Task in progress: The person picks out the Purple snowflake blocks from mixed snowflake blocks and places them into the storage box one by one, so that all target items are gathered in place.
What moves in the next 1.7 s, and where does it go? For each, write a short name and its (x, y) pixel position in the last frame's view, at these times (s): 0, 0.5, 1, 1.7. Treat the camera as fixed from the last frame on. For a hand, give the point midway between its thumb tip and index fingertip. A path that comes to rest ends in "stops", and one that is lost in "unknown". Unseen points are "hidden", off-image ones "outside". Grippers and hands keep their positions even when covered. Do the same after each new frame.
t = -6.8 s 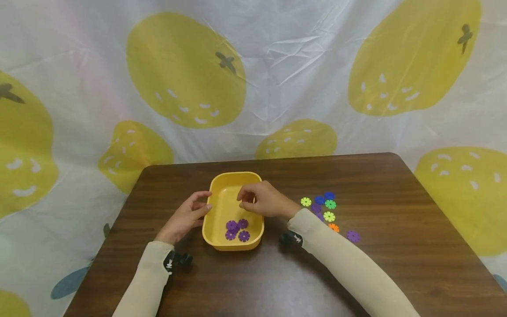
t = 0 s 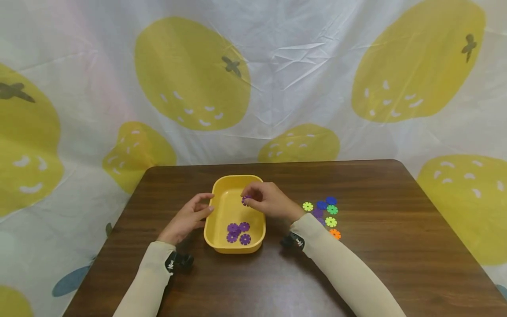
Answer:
purple snowflake block: (246, 201) (239, 209) (239, 217) (239, 217)

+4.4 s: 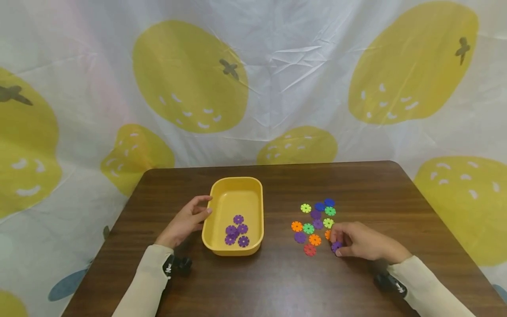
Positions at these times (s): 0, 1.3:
purple snowflake block: (337, 247) (316, 215)
right hand: (332, 244) (310, 215)

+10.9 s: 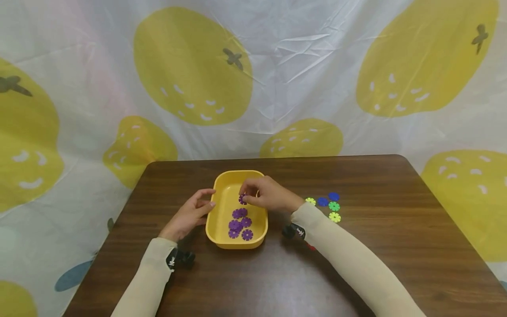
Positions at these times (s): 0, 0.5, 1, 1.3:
purple snowflake block: (243, 199) (250, 203) (254, 219) (254, 219)

